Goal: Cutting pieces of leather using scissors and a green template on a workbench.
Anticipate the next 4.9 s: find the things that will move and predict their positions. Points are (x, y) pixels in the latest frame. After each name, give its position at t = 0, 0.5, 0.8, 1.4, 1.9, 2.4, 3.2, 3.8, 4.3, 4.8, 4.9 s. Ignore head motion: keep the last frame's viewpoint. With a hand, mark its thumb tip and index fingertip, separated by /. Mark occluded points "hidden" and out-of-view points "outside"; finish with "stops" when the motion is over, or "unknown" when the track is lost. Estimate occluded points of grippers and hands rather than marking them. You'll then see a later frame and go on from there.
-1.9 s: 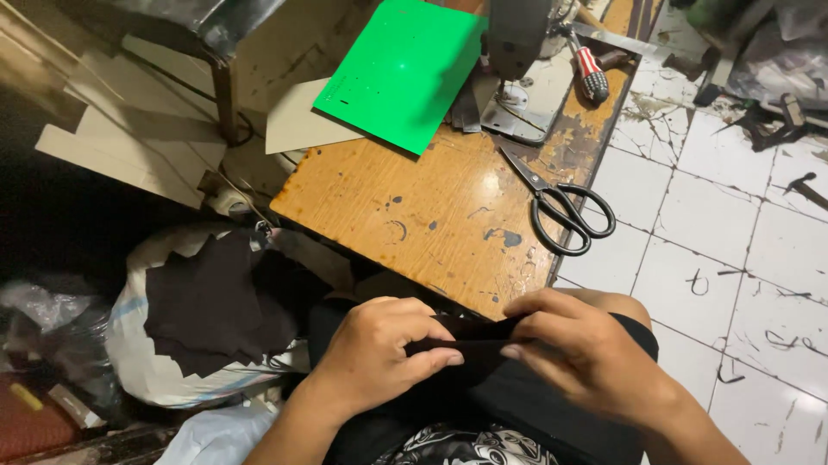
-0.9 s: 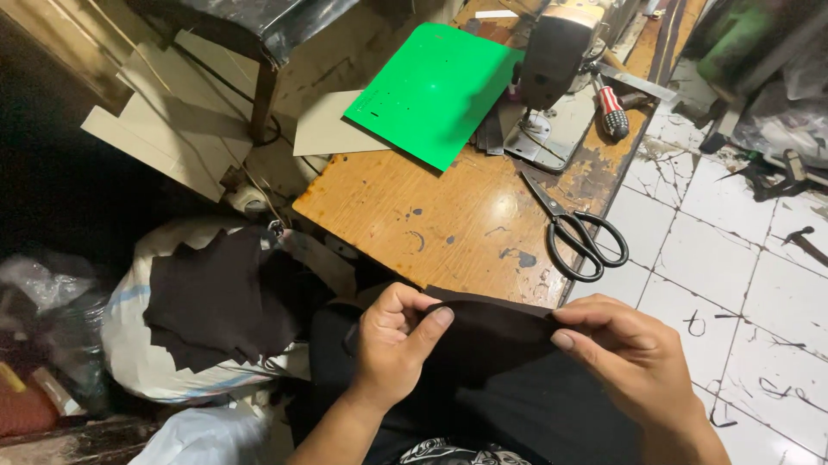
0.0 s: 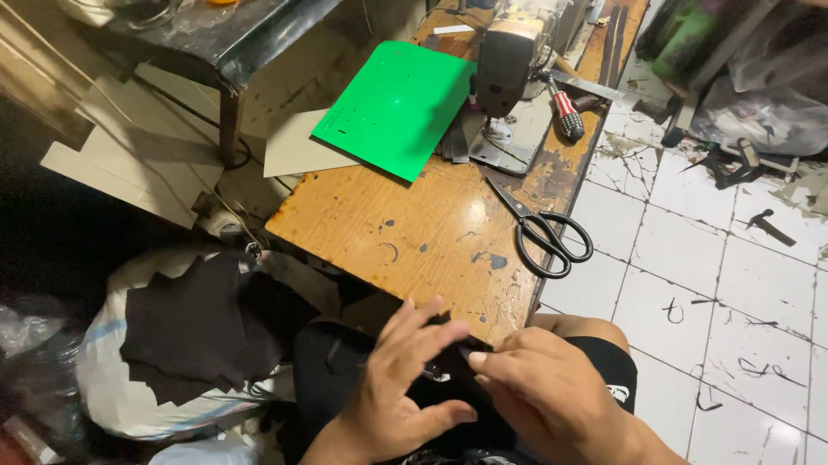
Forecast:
dark brown leather piece: (459, 362) (460, 380) (451, 379) (417, 366) (426, 357) (433, 368) (441, 360) (464, 358) (564, 386) (649, 436) (649, 439)
black-handled scissors: (541, 230) (541, 230) (541, 230) (534, 228) (528, 344) (517, 370) (522, 351) (514, 265) stops
left hand: (465, 400)/(446, 322) (476, 382)/(467, 386) (458, 365)/(462, 363) (414, 345)/(426, 339) (415, 341)/(422, 339) (428, 351)/(427, 351) (432, 347)/(436, 348) (454, 366)/(455, 361) unknown
right hand: (493, 377)/(481, 354) (482, 390)/(467, 369) (501, 333)/(490, 317) (567, 264)/(557, 257) (522, 373)/(532, 328) (515, 411)/(531, 349) (514, 387)/(529, 343) (500, 307)/(508, 273) (573, 396)/(574, 393) (700, 423)/(686, 411) (699, 427)/(685, 413)

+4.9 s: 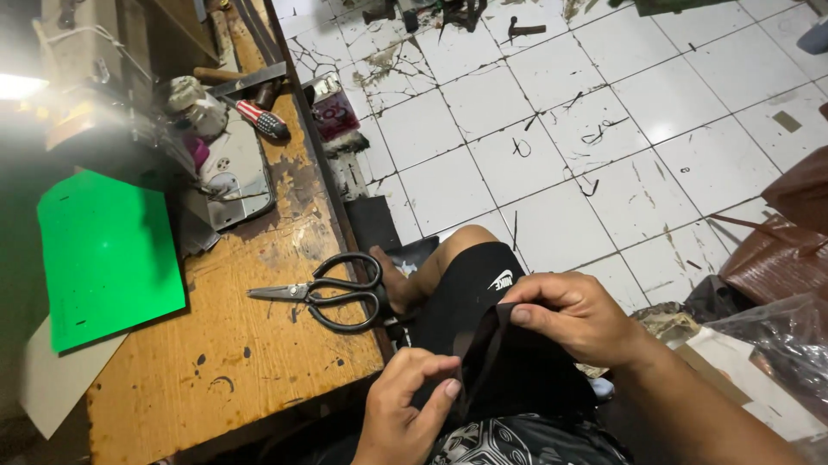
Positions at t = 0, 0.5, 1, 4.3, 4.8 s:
dark brown leather piece: (492, 362) (508, 366) (573, 306) hidden hidden
black-handled scissors: (323, 294) (323, 294) (323, 294) (334, 307) (294, 246)
left hand: (450, 378)/(455, 360) (483, 374)/(487, 374) (500, 376)/(498, 340) outside unknown
right hand: (515, 314)/(502, 310) (510, 355)/(478, 279) (642, 297)/(594, 270) (367, 315)/(366, 278) (311, 263)/(325, 230)

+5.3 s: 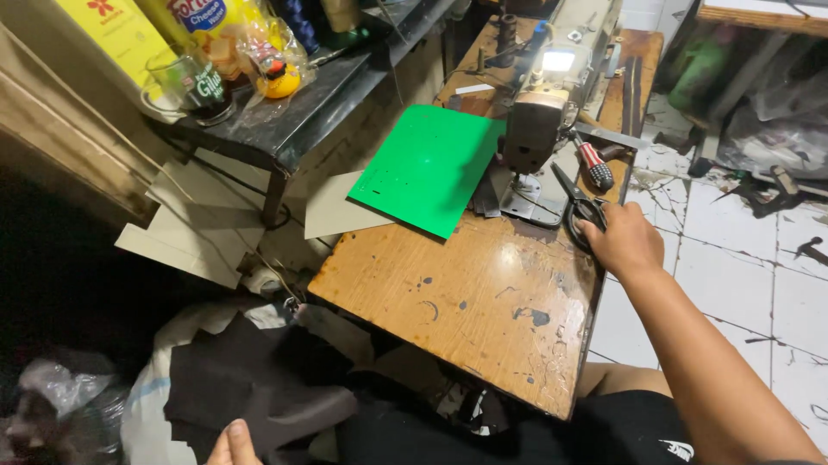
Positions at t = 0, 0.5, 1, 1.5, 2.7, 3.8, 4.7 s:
dark brown leather sheet: (278, 407) (452, 461) (488, 446) (486, 449) (481, 308) (486, 323) (488, 325)
left hand: (229, 424)/(230, 424) (442, 435)/(449, 432) (469, 452)/(476, 415) (389, 459)/(397, 428) (398, 375)/(402, 360) (406, 391)/(392, 362) (464, 423)/(476, 420)
right hand: (579, 224)/(601, 230) (449, 433)/(414, 405) (545, 445)/(500, 423) (631, 456)/(571, 436) (567, 393)/(552, 371) (601, 396)/(581, 376) (481, 415)/(444, 386)

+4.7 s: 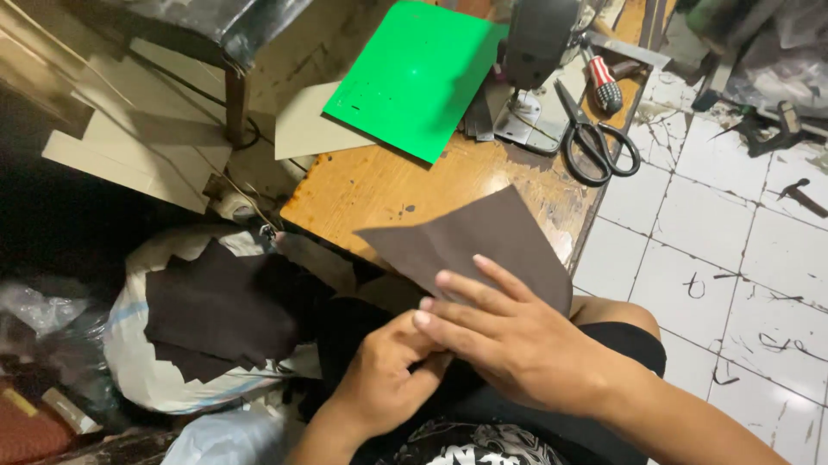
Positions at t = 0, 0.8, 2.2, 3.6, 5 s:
dark brown leather sheet: (476, 252) (531, 365) (459, 233) (482, 218) (482, 218)
green template sheet: (414, 79) (414, 79) (414, 79) (373, 89) (474, 229)
left hand: (444, 350)/(457, 348) (451, 349)/(452, 304) (420, 233)/(414, 193) (391, 206)/(371, 208) (367, 277)/(355, 274)
right hand: (463, 344)/(426, 315) (614, 308)/(630, 307) (511, 245)/(522, 209) (401, 144)/(406, 138) (574, 280)/(582, 279)

